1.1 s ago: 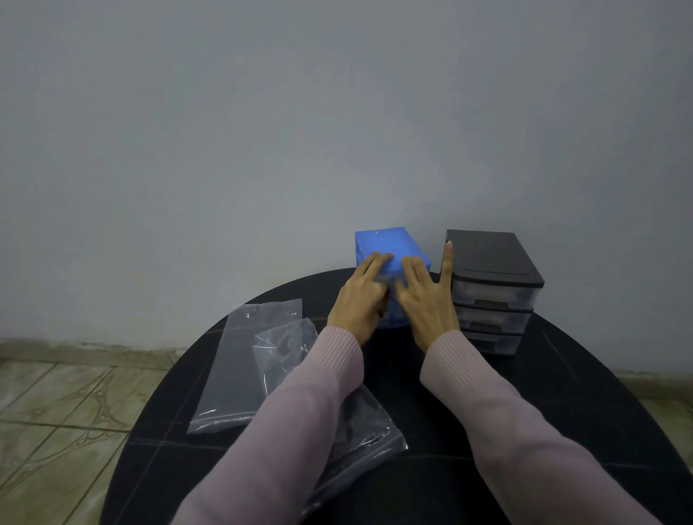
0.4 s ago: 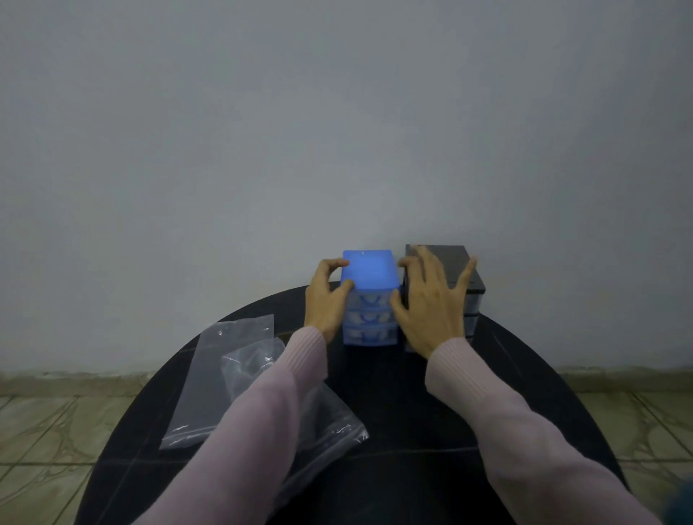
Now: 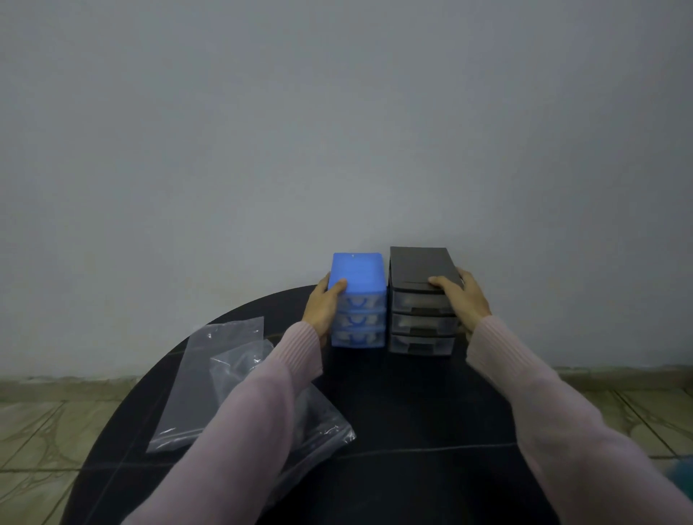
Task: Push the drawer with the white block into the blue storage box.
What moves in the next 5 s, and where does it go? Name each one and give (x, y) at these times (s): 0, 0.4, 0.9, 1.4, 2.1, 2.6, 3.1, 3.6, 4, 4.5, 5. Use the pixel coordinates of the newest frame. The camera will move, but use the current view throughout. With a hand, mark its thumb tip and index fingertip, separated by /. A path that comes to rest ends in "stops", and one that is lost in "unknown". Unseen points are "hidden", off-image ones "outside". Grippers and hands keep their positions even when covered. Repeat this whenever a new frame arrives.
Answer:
blue mini drawer unit: (357, 300) (330, 288) stops
dark gray mini drawer unit: (422, 299) (386, 285) stops
clear plastic zip bag: (301, 422) (301, 422) (301, 422) (274, 428) (235, 447) (225, 442) (204, 448) (225, 421) (203, 399) (230, 382) (301, 366)
clear plastic zip bag: (201, 382) (201, 382) (201, 382) (201, 382) (201, 382) (201, 382) hidden hidden hidden (237, 386) (306, 366)
left hand: (345, 279)/(341, 273) (317, 266)/(313, 268) (297, 269)/(288, 263) (221, 360)/(219, 350) (241, 345)/(220, 345) (219, 320)/(216, 323) (207, 317)/(203, 322) (209, 314)/(207, 322) (189, 321)/(185, 322) (223, 335)/(207, 329) (299, 324)/(306, 326)
right hand: (428, 275)/(446, 267) (390, 260)/(404, 252) (391, 268)/(406, 256) (292, 379)/(305, 371) (278, 322)/(280, 318) (285, 314)/(288, 315) (264, 326)/(278, 329) (261, 385)/(274, 363) (245, 376)/(243, 360) (245, 366)/(274, 347) (329, 338)/(329, 333)

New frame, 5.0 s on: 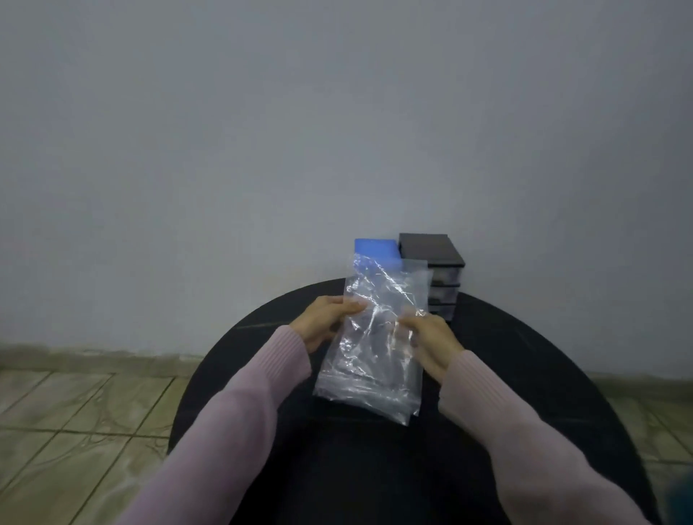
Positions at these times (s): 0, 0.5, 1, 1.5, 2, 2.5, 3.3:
clear plastic zip bag: (376, 339) (487, 352) (504, 371) (523, 368) (578, 352) outside outside
clear plastic zip bag: (372, 342) (531, 370) (562, 391) (578, 384) (641, 368) outside outside
left hand: (365, 305)/(368, 308) (468, 328)/(476, 314) (477, 327)/(488, 325) (499, 315)/(504, 321) (559, 332)/(546, 297) outside outside
right hand: (393, 319)/(392, 315) (518, 354)/(509, 324) (548, 341)/(518, 327) (554, 358)/(550, 322) (613, 365)/(616, 327) outside outside

